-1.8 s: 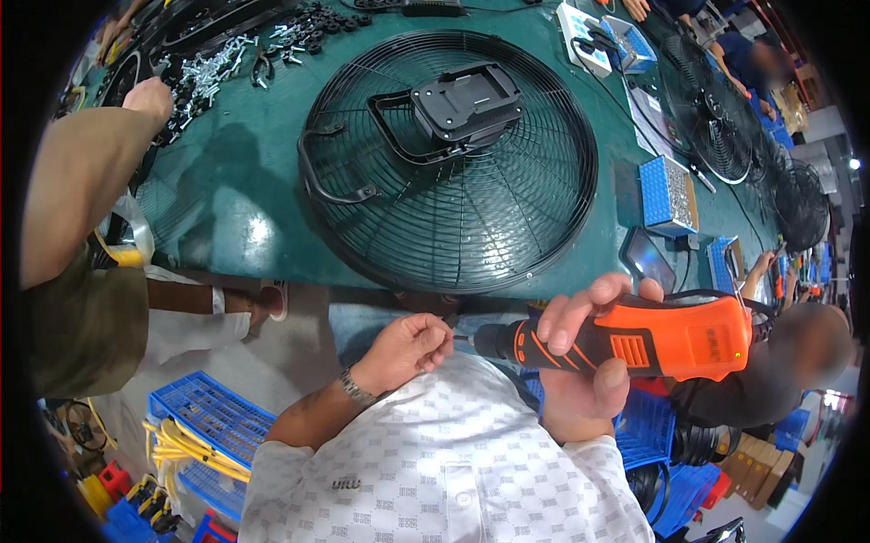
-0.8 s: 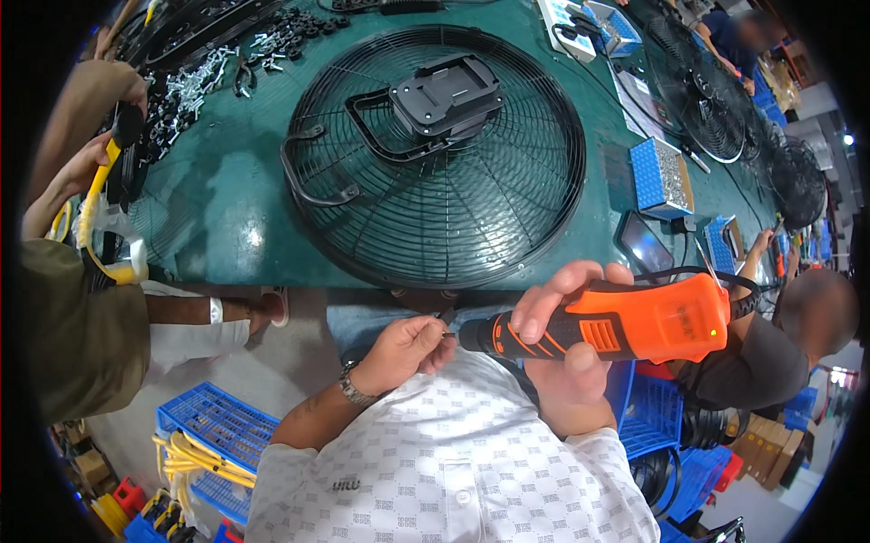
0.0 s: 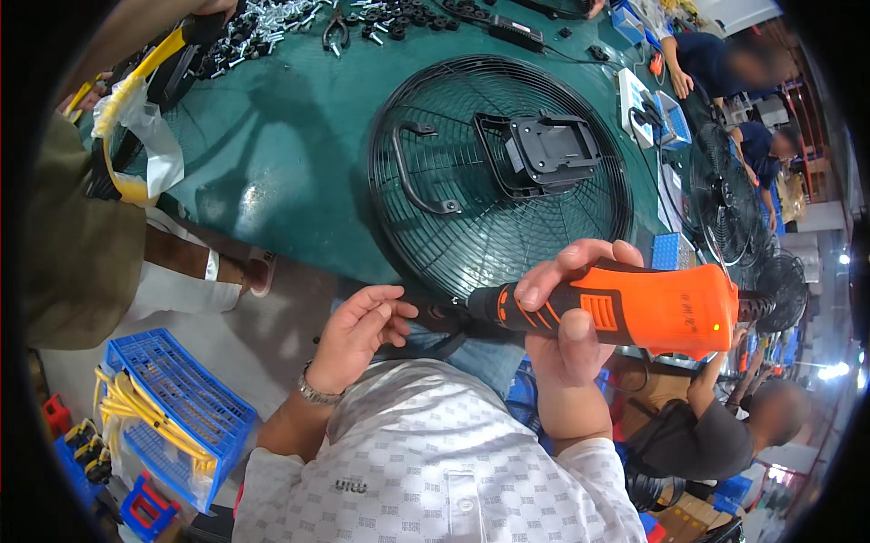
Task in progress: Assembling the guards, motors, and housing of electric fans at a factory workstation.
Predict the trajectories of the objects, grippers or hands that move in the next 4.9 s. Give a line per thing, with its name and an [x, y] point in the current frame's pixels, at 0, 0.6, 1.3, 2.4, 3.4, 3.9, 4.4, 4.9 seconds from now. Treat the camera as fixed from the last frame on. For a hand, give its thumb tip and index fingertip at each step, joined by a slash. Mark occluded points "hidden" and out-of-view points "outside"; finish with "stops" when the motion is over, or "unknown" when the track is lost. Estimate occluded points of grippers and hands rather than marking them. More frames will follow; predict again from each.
orange electric screwdriver: [612, 304] [585, 288] [673, 327] [624, 243] [626, 286] [655, 360] [657, 372] [651, 372]
left hand: [384, 305]/[400, 290] [395, 271]/[386, 239] [399, 257]/[388, 233] [351, 156]/[320, 189] [370, 179]/[364, 194] [462, 350]/[474, 344] [460, 335]/[475, 336] [459, 339]/[471, 347]
right hand: [572, 323]/[621, 235] [491, 296]/[560, 224] [658, 332]/[680, 274] [617, 232]/[613, 228] [626, 273]/[621, 267] [669, 364]/[667, 319] [666, 389]/[681, 322] [640, 390]/[668, 320]

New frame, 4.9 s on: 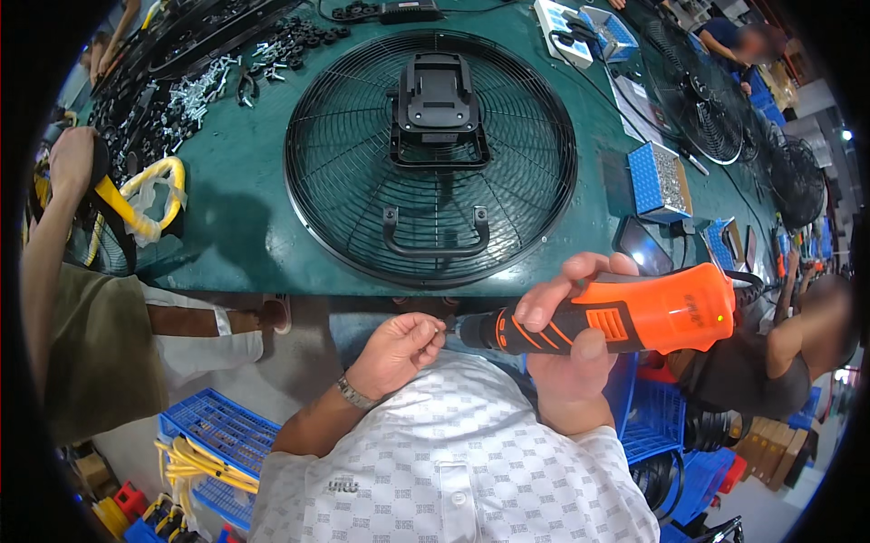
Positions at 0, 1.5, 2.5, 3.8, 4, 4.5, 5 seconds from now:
orange electric screwdriver: [605, 316] [520, 255] [518, 266] [592, 281] [590, 303] [577, 265] [559, 269]
left hand: [425, 324]/[440, 329] [386, 325]/[398, 312] [394, 336]/[406, 328] [363, 294]/[388, 310] [384, 294]/[410, 317] [233, 210]/[258, 225] [317, 86]/[289, 124]
right hand: [588, 343]/[619, 244] [469, 277]/[526, 176] [434, 298]/[463, 205] [563, 287]/[585, 225] [568, 314]/[597, 228] [546, 264]/[567, 237] [541, 257]/[548, 245]

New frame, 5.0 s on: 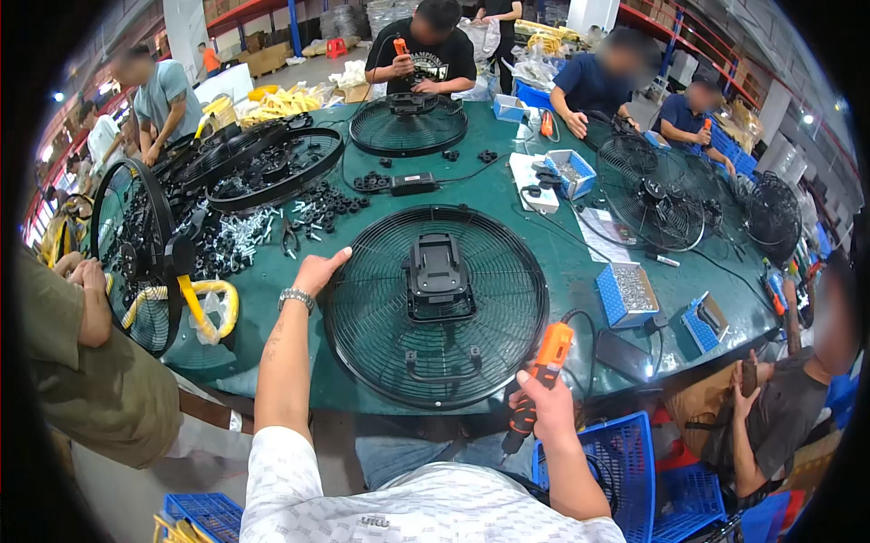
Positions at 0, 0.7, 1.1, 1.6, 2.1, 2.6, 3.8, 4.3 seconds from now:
orange electric screwdriver: [540, 383] [552, 375] [562, 326] [610, 373] [588, 390] [581, 397] [578, 403] [587, 387]
black fan guard with motor: [435, 304] [422, 315] [435, 304] stops
handful of small screws: hidden hidden hidden [445, 457] [453, 450] hidden hidden [462, 444]
left hand: [348, 250]/[326, 278] [324, 332]/[318, 345] [356, 355]/[352, 369] [446, 444]/[457, 436] [455, 423]/[466, 432] [462, 437]/[475, 432] [464, 429]/[480, 438] [464, 419]/[483, 432]
right hand: [523, 375]/[531, 367] [540, 369]/[541, 359] [552, 311]/[554, 315] [606, 376]/[599, 348] [598, 393]/[599, 349] [577, 405]/[586, 357] [571, 413]/[582, 361] [580, 396]/[597, 346]

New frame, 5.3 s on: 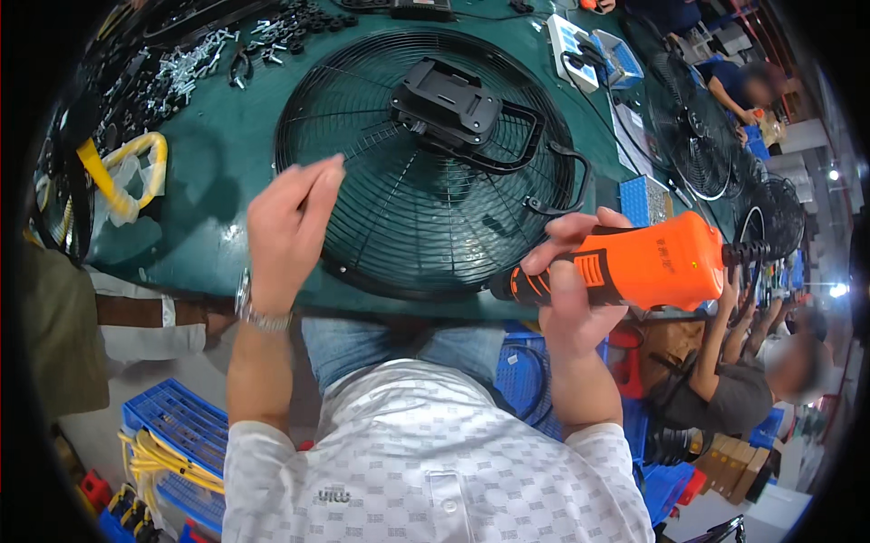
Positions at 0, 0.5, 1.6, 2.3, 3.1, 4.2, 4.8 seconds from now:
orange electric screwdriver: [612, 269] [606, 270] [621, 281] [569, 248] [375, 193] [385, 236] [626, 222]
left hand: [337, 173]/[338, 162] [373, 167]/[368, 160] [295, 209]/[276, 189] [295, 208]/[287, 186] [359, 135]/[352, 135] [357, 136]/[350, 138] [241, 146]/[253, 145]
right hand: [545, 267]/[602, 212] [526, 275]/[567, 223] [619, 269]/[617, 250] [509, 254]/[552, 160] [311, 228]/[319, 147] [303, 299]/[271, 222] [621, 207]/[622, 208]

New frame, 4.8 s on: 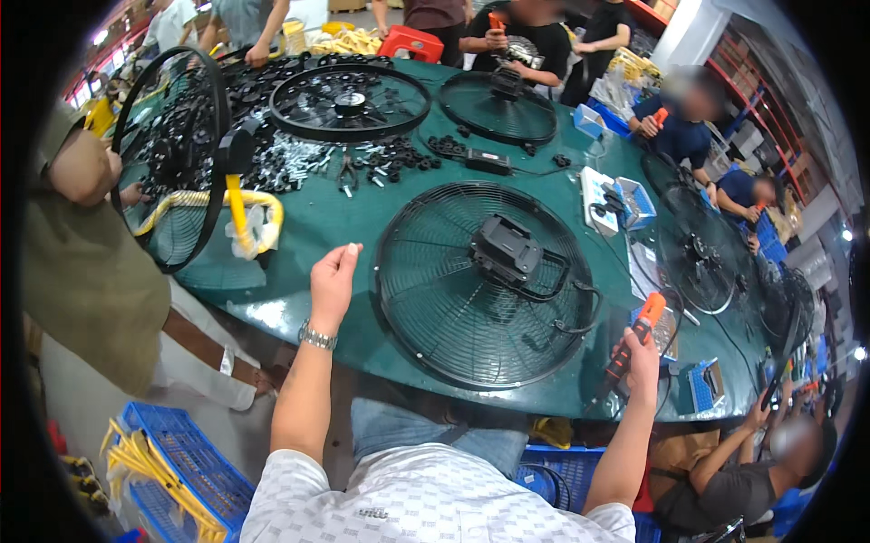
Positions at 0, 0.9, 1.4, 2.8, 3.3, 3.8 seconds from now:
orange electric screwdriver: [633, 341] [605, 338] stops
black fan guard with motor: [484, 284] [486, 283] [468, 302] [564, 238] [558, 215] [533, 200]
left hand: [356, 245]/[361, 247] [346, 293]/[344, 291] [334, 285]/[333, 285] [444, 133]/[449, 179] [427, 122]/[426, 161] [377, 142]/[390, 151]
right hand: [629, 329]/[630, 330] [600, 324]/[596, 306] [560, 362]/[563, 352] [690, 251]/[682, 251] [684, 228]/[679, 218] [675, 208]/[666, 207]

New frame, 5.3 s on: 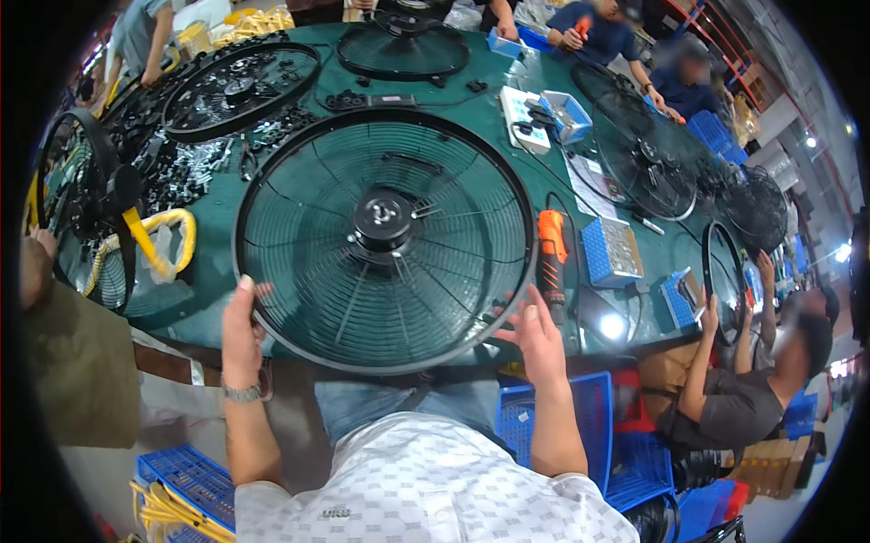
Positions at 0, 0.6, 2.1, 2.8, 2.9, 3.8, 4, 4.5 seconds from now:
black fan guard with motor: [385, 240] [390, 236] [375, 144] [180, 75] [175, 84] [220, 64] stops
left hand: [240, 275]/[270, 291] [224, 217]/[244, 219] [247, 292]/[245, 286] [249, 300]/[250, 298] [251, 300]/[250, 296] [245, 299]/[248, 307] [242, 299]/[245, 302] [325, 298]/[331, 272]
right hand: [530, 308]/[531, 288] [520, 270]/[533, 238] [501, 223]/[470, 205] [173, 70]/[181, 76] [158, 86]/[175, 85] [318, 161]/[328, 135] [384, 274]/[383, 236] [508, 419]/[509, 393]

